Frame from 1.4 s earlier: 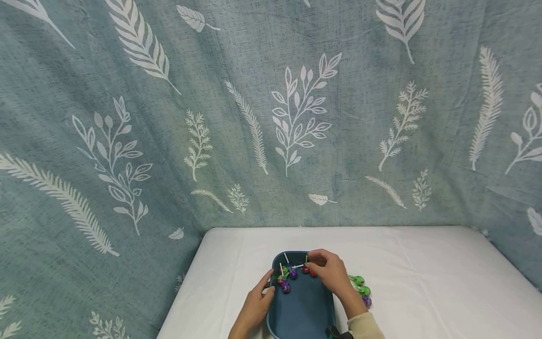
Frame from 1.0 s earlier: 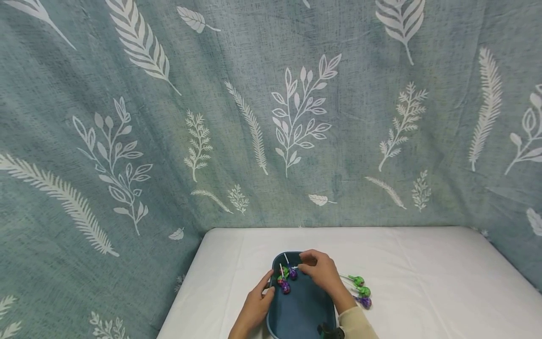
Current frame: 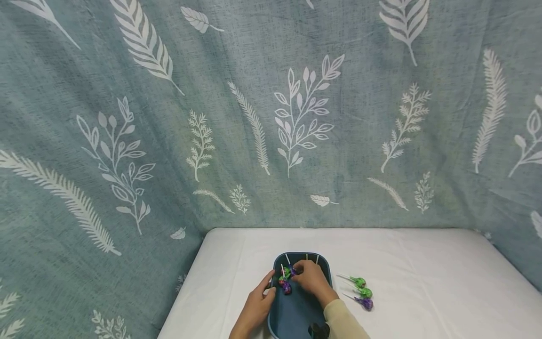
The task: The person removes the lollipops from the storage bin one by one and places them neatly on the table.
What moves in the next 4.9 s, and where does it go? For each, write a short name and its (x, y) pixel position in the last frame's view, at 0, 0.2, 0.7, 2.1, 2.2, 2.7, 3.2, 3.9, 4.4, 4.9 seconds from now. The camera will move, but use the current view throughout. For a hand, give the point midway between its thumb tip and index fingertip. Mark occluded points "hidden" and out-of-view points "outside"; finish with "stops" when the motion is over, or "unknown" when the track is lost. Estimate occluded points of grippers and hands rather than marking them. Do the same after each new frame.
purple lollipop: (293, 272) (293, 273) (292, 273) (304, 262) (307, 263) (316, 270) (332, 276) (358, 287) (367, 302) (368, 310)
right hand: (299, 269) (299, 269) (297, 271) (309, 261) (310, 261) (322, 266) (334, 271) (358, 281) (369, 295) (371, 306)

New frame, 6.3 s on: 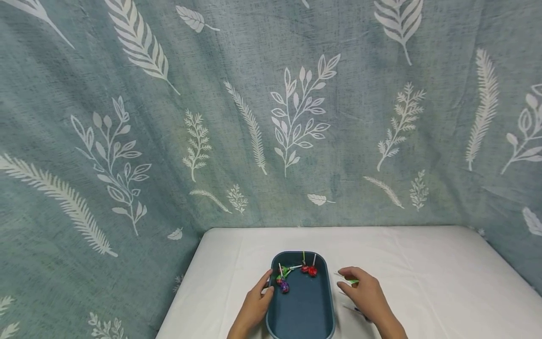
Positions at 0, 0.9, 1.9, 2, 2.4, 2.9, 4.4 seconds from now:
purple lollipop: (285, 286) (285, 286) (285, 286) (285, 286) (285, 286) (284, 284) (301, 268)
right hand: (342, 274) (322, 260) (300, 260) (299, 260) (292, 270) (291, 281) (307, 266)

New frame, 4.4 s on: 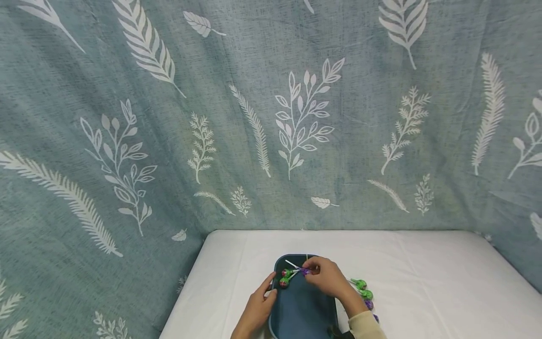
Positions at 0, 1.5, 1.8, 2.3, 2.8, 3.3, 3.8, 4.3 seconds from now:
purple lollipop: (304, 271) (359, 300) (365, 306) (372, 323) (372, 327) stops
right hand: (310, 269) (361, 295) (368, 302) (376, 319) (377, 324) (377, 318) (361, 290) (343, 276)

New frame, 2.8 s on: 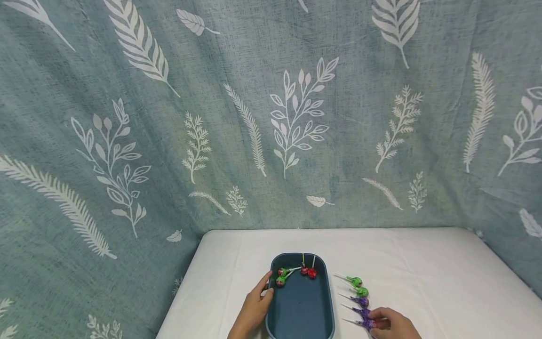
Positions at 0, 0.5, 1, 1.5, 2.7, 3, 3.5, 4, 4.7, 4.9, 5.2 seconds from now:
red lollipop with yellow stick: (304, 270) (304, 270) (304, 270) (304, 270) (304, 270) (304, 270) (304, 270) (301, 265) (294, 270) (294, 273) (292, 275)
right hand: (373, 321) (372, 315) (357, 287) (339, 274) (309, 261) (307, 261) (305, 264) (304, 265) (302, 267) (300, 268) (297, 270)

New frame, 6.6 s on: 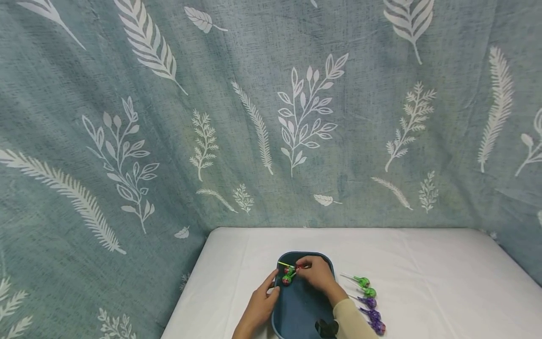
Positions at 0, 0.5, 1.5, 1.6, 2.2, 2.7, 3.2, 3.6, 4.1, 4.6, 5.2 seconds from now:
red lollipop with yellow stick: (298, 267) (309, 262) (343, 275) (347, 279) (366, 299) (376, 316) (383, 328) (384, 337) (382, 338) stops
right hand: (303, 265) (311, 258) (343, 270) (346, 273) (365, 292) (375, 310) (381, 319) (381, 329) (382, 334) (382, 323) (365, 288)

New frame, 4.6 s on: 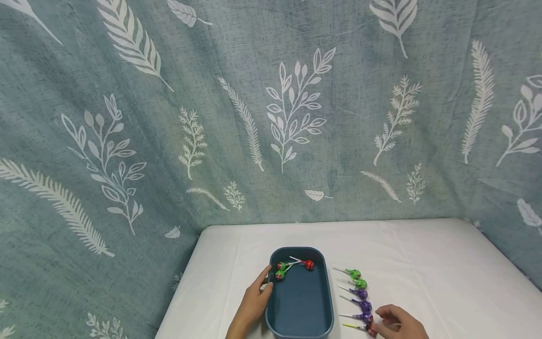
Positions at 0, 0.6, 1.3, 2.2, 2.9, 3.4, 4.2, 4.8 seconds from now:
red lollipop with white stick: (308, 265) (308, 265) (308, 265) (308, 265) (308, 265) (298, 264) (293, 269) (292, 263)
right hand: (373, 313) (355, 281) (329, 256) (308, 249) (301, 253) (302, 259) (300, 265) (298, 259)

